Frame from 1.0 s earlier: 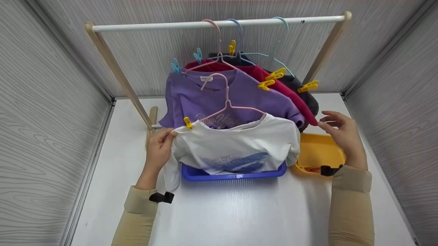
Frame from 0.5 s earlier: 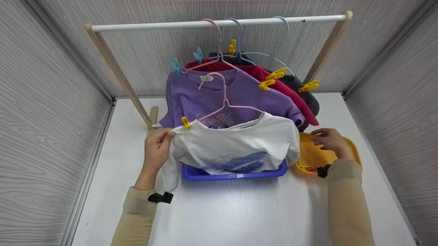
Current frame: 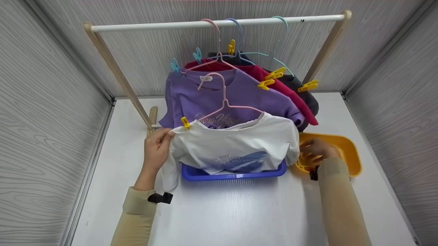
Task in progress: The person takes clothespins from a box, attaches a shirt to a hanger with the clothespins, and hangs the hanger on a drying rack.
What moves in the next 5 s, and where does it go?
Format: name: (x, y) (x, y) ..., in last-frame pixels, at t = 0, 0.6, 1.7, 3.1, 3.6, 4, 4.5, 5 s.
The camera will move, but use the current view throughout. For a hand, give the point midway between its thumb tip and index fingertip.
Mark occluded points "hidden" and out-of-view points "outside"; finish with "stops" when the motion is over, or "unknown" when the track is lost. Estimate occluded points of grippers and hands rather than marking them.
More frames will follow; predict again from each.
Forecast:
yellow clothespin: hidden hidden hidden (332, 126) (327, 124) (318, 122) (303, 124) (297, 124)
right hand: (296, 147) (294, 151) (312, 141) (329, 122) (328, 118) (320, 116) (305, 120) (300, 121)

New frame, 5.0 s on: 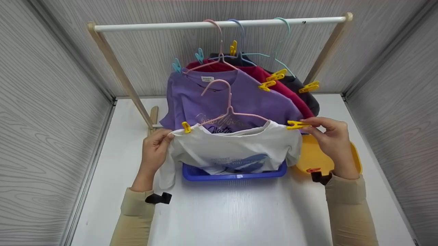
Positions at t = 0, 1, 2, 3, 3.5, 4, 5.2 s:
white T-shirt on pink hanger: (233, 148) (234, 149) (234, 149) (229, 146) (224, 131) (218, 119) (212, 117)
yellow clothespin: (298, 125) (290, 130) (289, 129) (285, 124) (279, 103) (275, 86) (258, 92)
left hand: (172, 132) (173, 133) (172, 133) (168, 128) (156, 104) (147, 82) (142, 80)
right hand: (301, 122) (290, 125) (293, 125) (288, 127) (283, 107) (280, 92) (262, 99)

